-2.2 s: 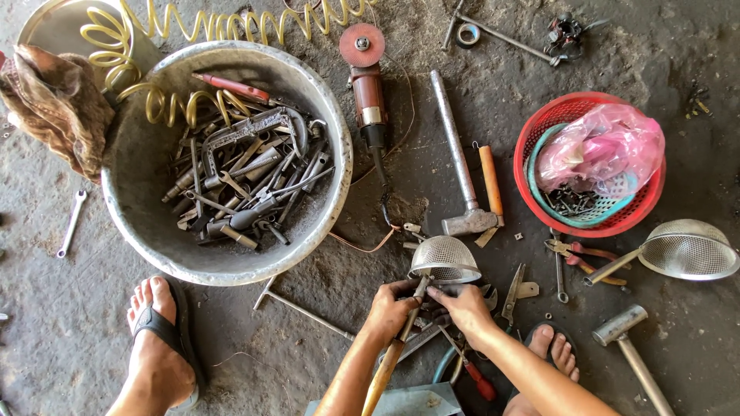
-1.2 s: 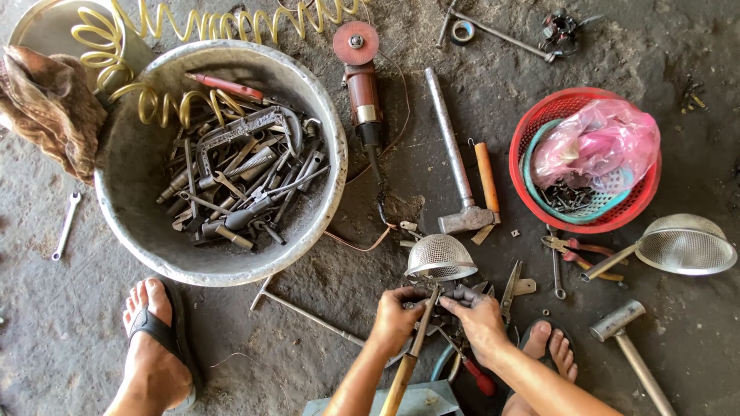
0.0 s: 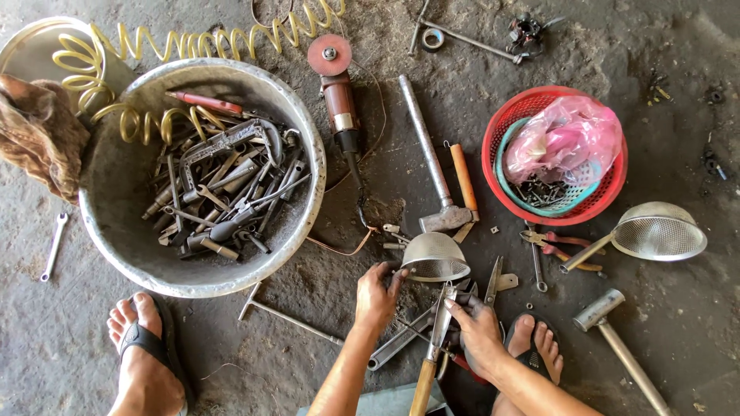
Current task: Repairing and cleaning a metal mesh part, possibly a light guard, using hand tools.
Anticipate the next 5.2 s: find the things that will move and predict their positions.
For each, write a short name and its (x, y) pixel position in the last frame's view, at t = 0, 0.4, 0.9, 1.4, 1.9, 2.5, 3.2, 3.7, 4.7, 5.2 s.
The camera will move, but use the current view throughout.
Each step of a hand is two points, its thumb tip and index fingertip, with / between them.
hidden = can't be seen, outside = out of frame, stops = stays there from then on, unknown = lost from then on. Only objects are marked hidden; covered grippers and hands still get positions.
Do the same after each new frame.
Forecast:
metal mesh strainer bowl: (435, 258) (453, 257) (456, 255) (458, 257) (459, 259) (443, 260) (447, 259) (441, 258) stops
wooden strainer handle with metal shank: (431, 356) (431, 350) (429, 347) (430, 346) (426, 340) (438, 345) (434, 341) stops
small dark metal pliers: (395, 274) (404, 280) (408, 277) (414, 281) (424, 284) hidden hidden (418, 294) (417, 289) (410, 287)
left hand: (406, 272)/(399, 266) (421, 281)/(416, 263) (420, 277)/(413, 264) (424, 279)/(423, 273) (436, 306)/(430, 267) (422, 263)/(416, 279) (436, 292)/(412, 296) (442, 313)/(431, 286) (415, 299)/(417, 262) (428, 284)/(413, 287)
right hand: (448, 301)/(442, 299) (451, 300)/(449, 300) (449, 295)/(448, 297) (452, 291)/(451, 289) (450, 280)/(444, 273) (442, 281)/(437, 269) (441, 281)/(437, 272) (438, 280)/(432, 272) (435, 275)/(430, 267) (437, 271)/(433, 264)

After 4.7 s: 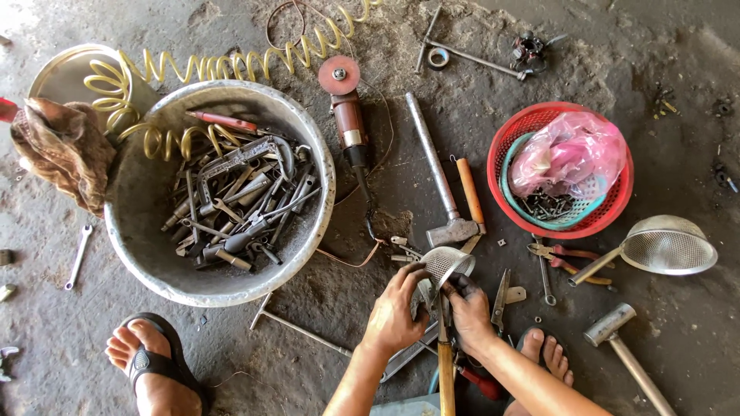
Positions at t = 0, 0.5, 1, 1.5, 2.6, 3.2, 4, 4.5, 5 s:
metal mesh strainer bowl: (446, 267) (445, 266) (444, 266) (445, 266) (436, 269) (423, 271) (435, 268) stops
wooden strainer handle with metal shank: (445, 349) (446, 348) (444, 347) (444, 346) (446, 350) (456, 347) (440, 369) stops
small dark metal pliers: (423, 297) (417, 296) (409, 285) (426, 295) hidden (385, 284) (399, 285) stops
left hand: (421, 307)/(422, 270) (435, 293)/(420, 296) (424, 278)/(414, 274) (432, 315)/(427, 266) (423, 287)/(416, 297) (388, 276)/(384, 282) (404, 278)/(393, 282) (407, 274)/(398, 275) (409, 275)/(404, 270)
right hand: (443, 285)/(438, 277) (445, 281)/(441, 273) (445, 280)/(439, 274) (446, 288)/(439, 279) (439, 287)/(432, 283) (473, 294)/(474, 295) (429, 281)/(429, 290) (424, 290)/(418, 295) (421, 291)/(417, 293)

